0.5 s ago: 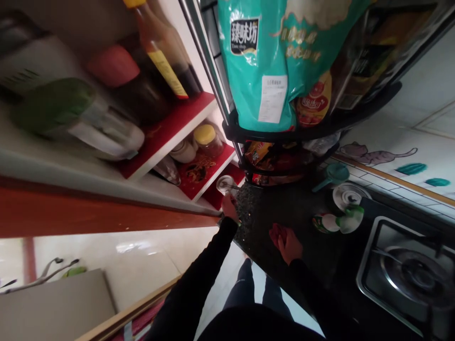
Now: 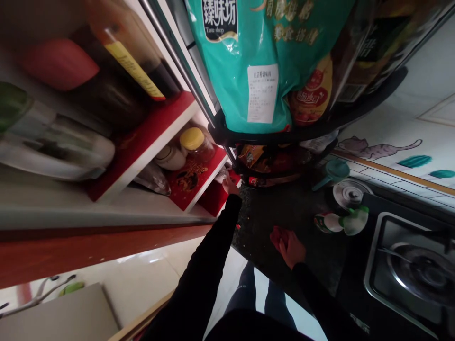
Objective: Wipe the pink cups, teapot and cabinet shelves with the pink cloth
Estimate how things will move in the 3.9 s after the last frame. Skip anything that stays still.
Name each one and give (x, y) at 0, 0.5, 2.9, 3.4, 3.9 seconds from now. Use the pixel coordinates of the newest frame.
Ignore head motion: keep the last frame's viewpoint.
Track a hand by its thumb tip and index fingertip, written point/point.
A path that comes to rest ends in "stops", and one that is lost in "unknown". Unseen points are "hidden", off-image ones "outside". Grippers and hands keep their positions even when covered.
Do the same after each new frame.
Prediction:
pink cloth: (279, 238) (278, 238) (270, 224) (297, 230) (283, 198)
clear jar with yellow lid: (196, 145) (196, 145) hidden (273, 223) (271, 213)
right hand: (281, 239)/(281, 229) (281, 238)/(282, 230) (271, 231)/(265, 222) (296, 218)/(295, 213) (292, 199)/(279, 189)

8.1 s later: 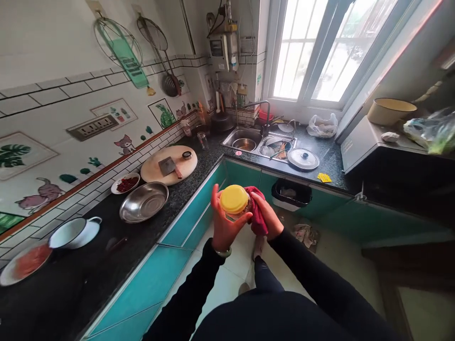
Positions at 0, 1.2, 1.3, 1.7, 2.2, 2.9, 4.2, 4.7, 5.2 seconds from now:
pink cloth: (257, 213) (254, 128) (252, 127) (252, 126) (247, 135) (265, 155) (284, 157) (343, 229) outside
clear jar with yellow lid: (235, 206) (242, 113) (240, 109) (239, 107) (239, 120) (244, 139) (252, 124) hidden hidden
left hand: (251, 214)/(219, 187) (243, 124)/(243, 132) unknown
right hand: (250, 193)/(241, 193) (250, 125)/(252, 126) (248, 124)/(250, 125) (249, 122)/(251, 125) (247, 129)/(248, 135) (268, 152)/(269, 154) (298, 156)/(292, 155) (338, 273)/(327, 257) outside

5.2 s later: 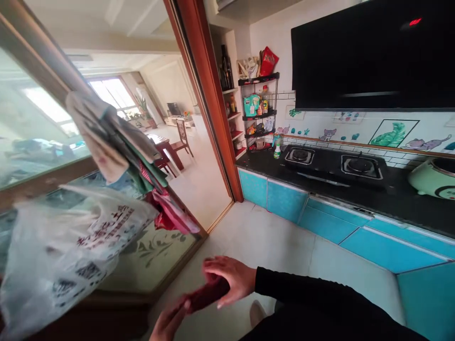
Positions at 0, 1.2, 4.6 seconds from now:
pink cloth: (208, 294) (246, 148) (240, 138)
right hand: (218, 309)/(204, 270) (248, 142)/(243, 148) unknown

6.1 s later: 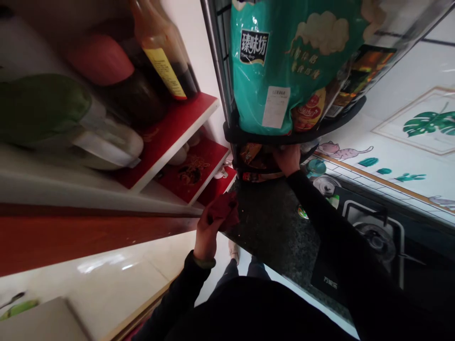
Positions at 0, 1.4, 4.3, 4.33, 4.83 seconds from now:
pink cloth: (224, 208) (207, 225) (217, 235) (219, 233) (230, 236)
pink cup: (194, 139) hidden (249, 216) (252, 220) (263, 230)
left hand: (225, 213)/(217, 198) (211, 224)/(205, 213) (219, 236)/(216, 226) (220, 236)/(216, 226) (233, 238)/(228, 229)
right hand: (273, 148)/(279, 137) (179, 147)/(182, 148) (257, 232)/(255, 240) (259, 236)/(257, 244) (266, 241)/(263, 246)

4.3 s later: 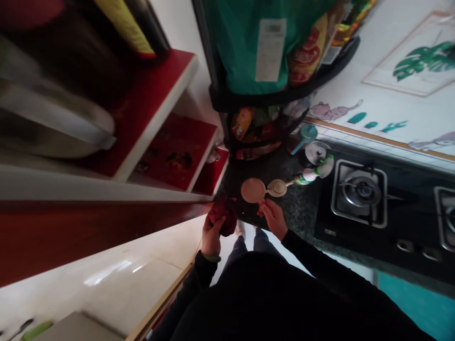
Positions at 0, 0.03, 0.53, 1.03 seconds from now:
pink cloth: (223, 216) (225, 214) (236, 214) (247, 191)
pink cup: (252, 190) (255, 194) (265, 202) hidden
left hand: (226, 216)/(219, 209) (227, 215)/(220, 208) (240, 214)/(233, 208) (245, 205)/(237, 190)
right hand: (262, 204)/(261, 212) (264, 207)/(263, 215) (270, 212)/(268, 217) (244, 203)/(247, 182)

